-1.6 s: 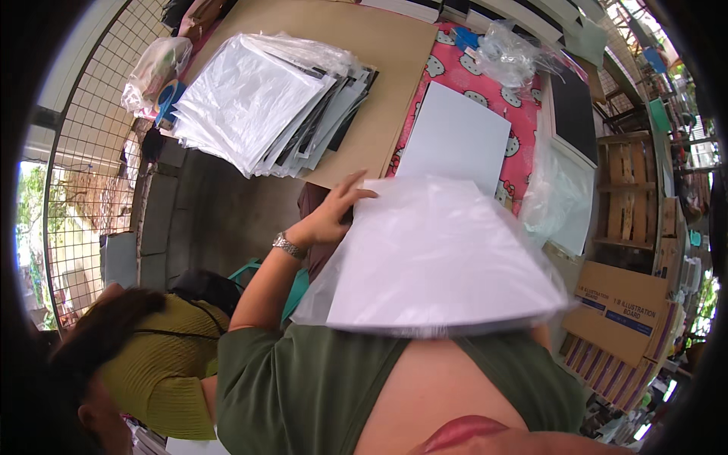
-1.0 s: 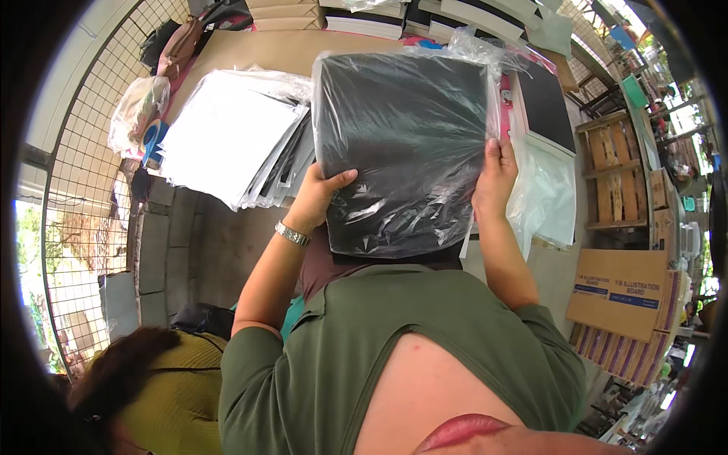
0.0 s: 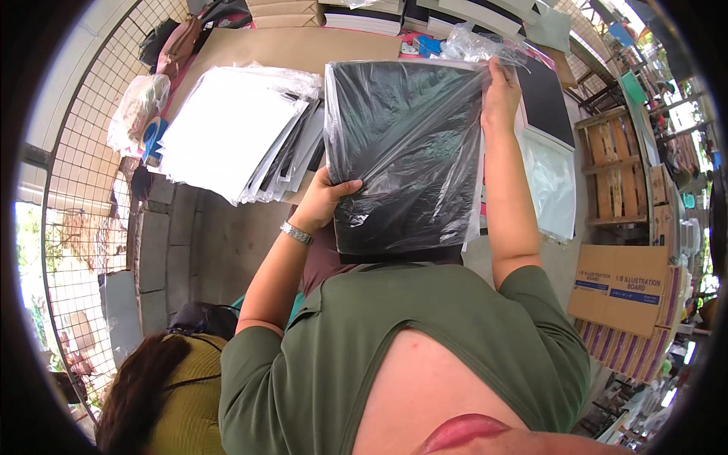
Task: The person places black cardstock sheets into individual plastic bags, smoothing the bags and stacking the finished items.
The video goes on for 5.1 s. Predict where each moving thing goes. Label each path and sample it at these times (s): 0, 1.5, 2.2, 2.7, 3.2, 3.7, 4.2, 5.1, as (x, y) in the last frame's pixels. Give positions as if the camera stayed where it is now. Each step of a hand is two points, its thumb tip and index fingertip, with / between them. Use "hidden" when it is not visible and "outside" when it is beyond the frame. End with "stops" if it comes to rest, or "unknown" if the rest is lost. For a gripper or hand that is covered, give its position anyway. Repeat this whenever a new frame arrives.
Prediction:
black cardstock sheet in clear plastic bag: (406, 157) (231, 124) (230, 136) stops
clear plastic bag: hidden hidden (494, 192) (513, 183) (447, 242) (429, 218) (391, 204) (371, 193)
left hand: (361, 184)/(361, 167) (244, 184)/(231, 191) (317, 178)/(307, 166) (390, 202)/(390, 197) (425, 231)/(432, 213) (361, 181)/(401, 176) (300, 167)/(370, 159) (354, 158)/(345, 157)
right hand: (493, 63)/(486, 63) (298, 102)/(299, 94) (493, 224)/(493, 216) (483, 196)/(491, 204) (443, 214)/(431, 202) (421, 183)/(382, 151) (413, 165)/(387, 123) (384, 131)/(386, 132)

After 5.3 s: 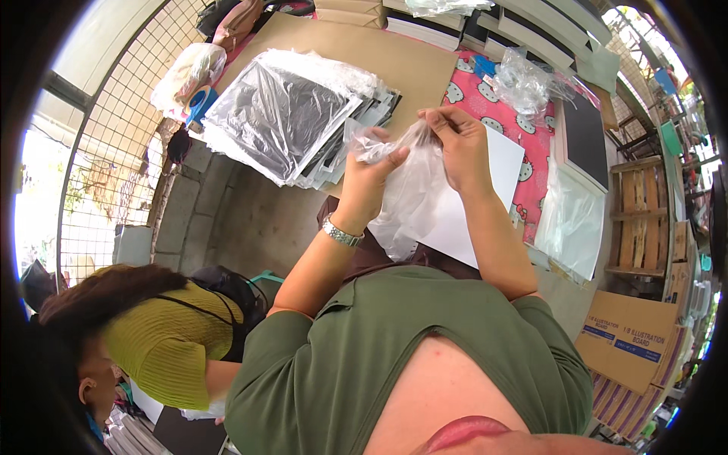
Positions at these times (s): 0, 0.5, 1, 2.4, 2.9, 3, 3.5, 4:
white-faced cardstock sheet: (478, 188) (478, 188) (478, 188) (461, 188) (473, 151) (473, 142) (465, 149) (474, 159)
clear plastic bag: (407, 188) (426, 203) (407, 180) (488, 129) (491, 100) (493, 98) (482, 122) (480, 147)
clear plastic bag: hidden hidden (349, 219) (363, 144) (391, 113) (380, 116) (374, 142) (366, 173)
left hand: (402, 149)/(395, 149) (369, 204)/(375, 200) (344, 154)/(363, 151) (447, 103)/(437, 108) (433, 53)/(425, 64) (415, 45)/(417, 59) (398, 79)/(406, 91) (399, 132)/(401, 137)
right hand: (432, 113)/(423, 119) (474, 150)/(461, 160) (504, 185)/(495, 185) (541, 142)/(534, 141) (599, 136)/(587, 119) (610, 133)/(595, 113) (581, 153)/(569, 135) (562, 181)/(553, 166)

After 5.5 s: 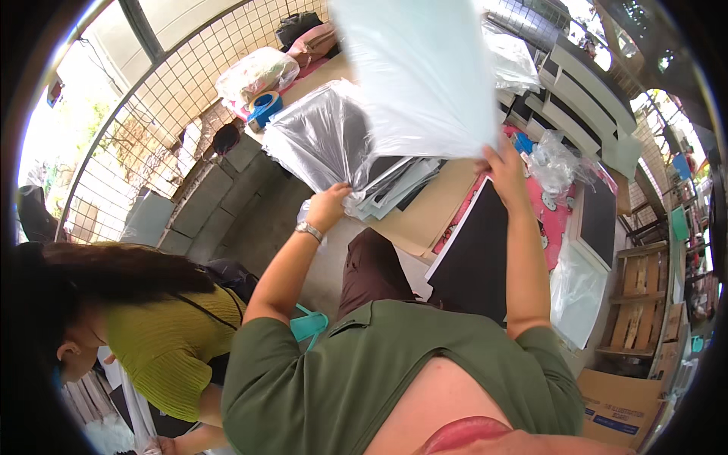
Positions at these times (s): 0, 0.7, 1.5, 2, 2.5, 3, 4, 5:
white-faced cardstock sheet: (421, 74) (342, 138) stops
clear plastic bag: (421, 74) (342, 138) stops
black cardstock sheet: (475, 256) (475, 256) (475, 256) (475, 256) (475, 256) (485, 258) (514, 202) (473, 316)
clear plastic bag: (318, 212) (377, 238) (469, 247) (466, 253) (514, 244) (507, 210) (549, 147) (474, 315)
left hand: (344, 206)/(349, 190) (388, 203)/(386, 182) (473, 220)/(476, 220) (446, 208)/(451, 211) (462, 232)/(465, 230) (475, 177)/(476, 179) (507, 104)/(498, 110) (422, 282)/(436, 262)
right hand: (483, 148)/(482, 134) (404, 185)/(405, 161) (497, 224)/(494, 227) (507, 280)/(502, 278) (560, 241)/(556, 237) (544, 225)/(547, 218) (595, 167)/(589, 166) (518, 297)/(508, 290)

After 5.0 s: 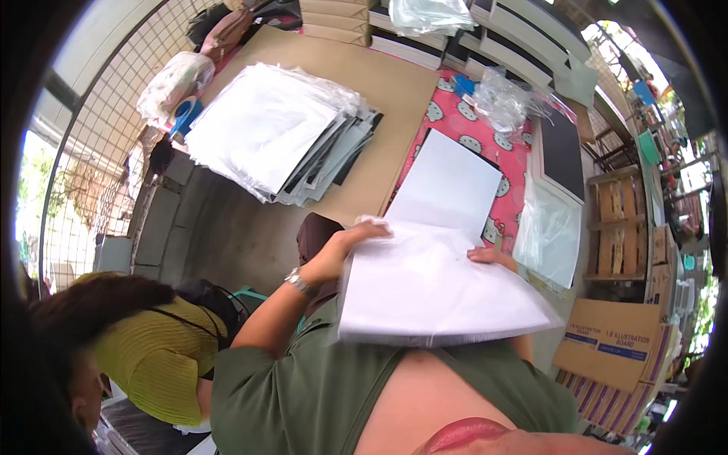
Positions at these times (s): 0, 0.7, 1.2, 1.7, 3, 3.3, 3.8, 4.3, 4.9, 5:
black cardstock sheet: (438, 284) (266, 99) (255, 128) stops
clear plastic bag: (438, 284) (267, 98) (256, 128) stops
clear plastic bag: hidden hidden hidden (540, 231) (530, 224) (484, 235) (477, 217) (466, 201) (486, 202) (486, 198)
left hand: (373, 260)/(383, 235) (270, 156)/(255, 153) (282, 178)/(255, 169) (320, 177)/(300, 158) (440, 240)/(452, 214) (453, 227)/(450, 229) (450, 214)/(447, 209) (406, 159)/(422, 170) (407, 213)/(412, 208) (408, 194)/(413, 197)
right hand: (485, 252)/(473, 246) (343, 92)/(347, 85) (515, 181)/(524, 175) (520, 242)/(531, 240) (488, 242)/(486, 235) (479, 212)/(479, 215) (476, 191)/(471, 195) (491, 232)/(483, 236) (526, 192)/(526, 179) (529, 185)/(523, 178)

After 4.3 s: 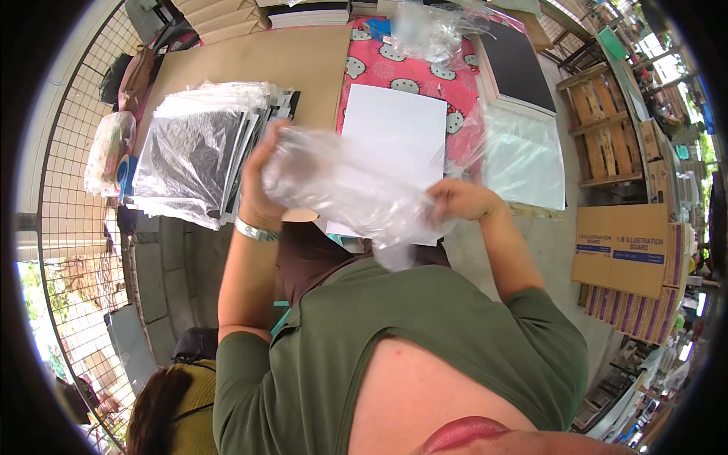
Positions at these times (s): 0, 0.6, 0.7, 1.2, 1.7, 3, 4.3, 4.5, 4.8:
white-faced cardstock sheet: (392, 154) (392, 154) (392, 154) (389, 169) (394, 126) (364, 185) (184, 157) stops
clear plastic bag: (353, 191) (410, 165) (408, 163) (398, 105) (408, 48) (362, 187) (184, 157) stops
clear plastic bag: hidden hidden hidden hidden hidden hidden (447, 183) (418, 220) (407, 211)
left hand: (299, 149)/(328, 149) (341, 195)/(349, 184) (336, 174)/(347, 172) (343, 90)/(343, 91) (326, 30)/(328, 38) (318, 254)/(322, 262) (387, 200)/(383, 187) (382, 204)/(381, 204) (377, 187)/(370, 187)
right hand: (444, 186)/(436, 192) (477, 123)/(472, 109) (477, 114)/(467, 109) (446, 105)/(449, 95) (489, 50)/(478, 52) (419, 251)/(422, 256) (394, 195)/(392, 192) (402, 183)/(406, 187) (401, 153)/(400, 155)

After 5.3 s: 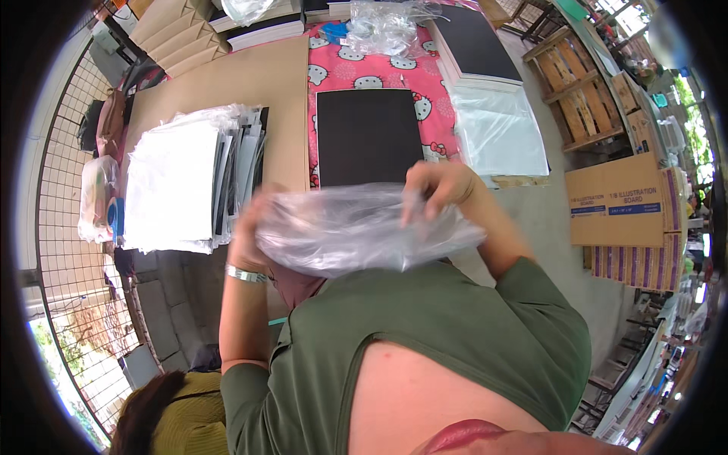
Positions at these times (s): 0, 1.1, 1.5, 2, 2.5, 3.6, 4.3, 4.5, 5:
black cardstock sheet: (369, 148) (369, 148) (368, 157) (356, 115) (344, 111) (322, 112) (291, 153) (160, 199) (153, 193)
clear plastic bag: (364, 230) (382, 137) (363, 111) (366, 54) (361, 115) (334, 110) (316, 142) (226, 142) (159, 186)
left hand: (259, 196)/(281, 192) (296, 133)/(317, 128) (309, 104)/(308, 107) (293, 45)/(287, 55) (272, 125)/(268, 133) (321, 179)/(312, 168) (298, 247)/(293, 241) (222, 238)/(216, 222) (165, 215)/(160, 223)
right hand: (422, 221)/(403, 221) (439, 102)/(432, 101) (407, 96)/(413, 94) (433, 35)/(429, 37) (447, 109)/(435, 100) (398, 151)/(399, 145) (387, 158)/(384, 152) (323, 137)/(319, 123) (394, 97)/(396, 85)

